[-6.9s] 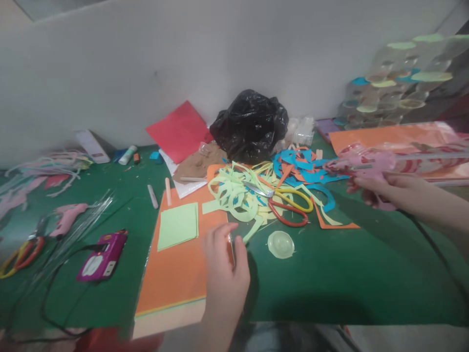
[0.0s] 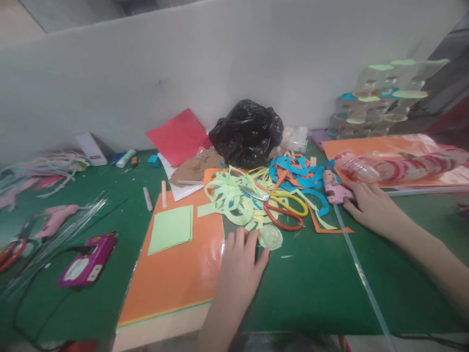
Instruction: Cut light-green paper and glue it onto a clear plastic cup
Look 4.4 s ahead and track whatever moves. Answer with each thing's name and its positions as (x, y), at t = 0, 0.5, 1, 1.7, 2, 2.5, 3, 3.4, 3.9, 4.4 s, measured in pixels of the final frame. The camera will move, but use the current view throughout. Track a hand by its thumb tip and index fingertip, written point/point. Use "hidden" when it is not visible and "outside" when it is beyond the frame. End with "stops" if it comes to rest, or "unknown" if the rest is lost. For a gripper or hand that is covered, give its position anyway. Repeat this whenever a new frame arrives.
left hand: (263, 247)/(261, 237) (259, 242)/(258, 231) (185, 235)/(176, 227) (156, 244)/(162, 225) (162, 239)/(166, 228) (163, 247)/(172, 229) (221, 193)/(230, 184) (303, 143)/(310, 144) (301, 140)/(304, 138) (317, 115)/(318, 119)

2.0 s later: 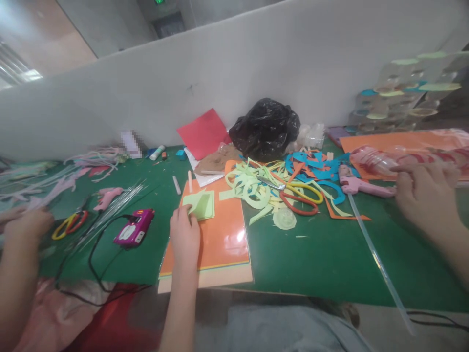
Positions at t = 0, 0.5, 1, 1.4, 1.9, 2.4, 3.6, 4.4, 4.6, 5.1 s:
clear plastic cup: hidden hidden hidden hidden hidden (342, 101) (290, 209) stops
left hand: (190, 214)/(193, 206) (190, 220)/(197, 208) (242, 174)/(249, 168) (319, 136)/(326, 138) (317, 135)/(320, 133) (332, 108)/(334, 111) (279, 208)/(283, 196) (275, 211)/(281, 209) stops

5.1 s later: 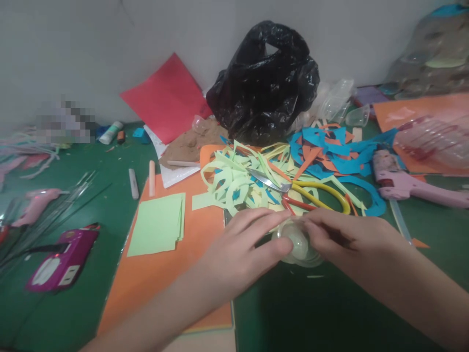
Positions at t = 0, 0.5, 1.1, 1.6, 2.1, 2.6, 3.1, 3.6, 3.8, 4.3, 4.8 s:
left hand: (277, 253)/(290, 246) (280, 254)/(289, 249) (282, 253)/(289, 248) (288, 265)/(291, 231) (298, 271)/(293, 232) (294, 265)/(292, 236) (292, 262)/(291, 237) (293, 264)/(294, 238) (292, 265)/(296, 237) (239, 246)/(260, 224) (172, 240)/(158, 223)
right hand: (307, 229)/(308, 244) (307, 230)/(314, 246) (307, 227)/(313, 245) (320, 232)/(296, 206) (305, 256)/(297, 215) (302, 260)/(298, 217) (292, 253)/(298, 214) (294, 251)/(297, 215) (295, 253)/(297, 213) (292, 247)/(291, 211) (293, 248)/(291, 214)

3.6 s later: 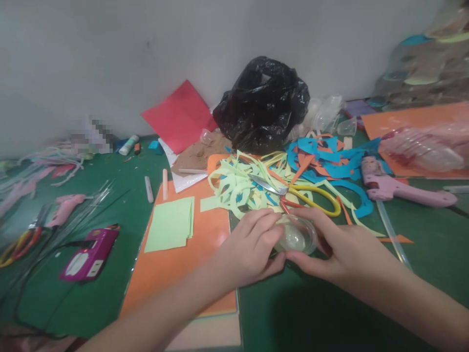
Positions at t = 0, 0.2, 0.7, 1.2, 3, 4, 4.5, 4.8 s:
light-green paper sheet: (170, 225) (170, 225) (170, 225) (171, 223) (167, 237) stops
left hand: (288, 255)/(288, 230) (287, 255)/(289, 230) (242, 239)/(259, 220) (184, 237)/(172, 223) (208, 124)/(203, 124) (201, 135)/(197, 133) (208, 132)/(203, 137) (207, 125)/(203, 134)

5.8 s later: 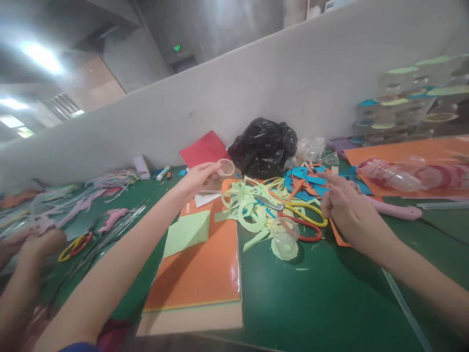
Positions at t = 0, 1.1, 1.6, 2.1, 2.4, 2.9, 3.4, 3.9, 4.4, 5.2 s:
small clear plastic cup: (225, 168) (268, 206) (280, 215) (284, 224) (283, 221) (216, 167) (218, 166) stops
left hand: (220, 165)/(223, 171) (263, 205)/(263, 198) (278, 222)/(278, 207) (278, 232)/(286, 216) (269, 228)/(286, 225) (214, 166)/(212, 162) (218, 161)/(215, 163) (197, 190)/(200, 189) (190, 239)/(188, 228) (192, 239)/(188, 228)

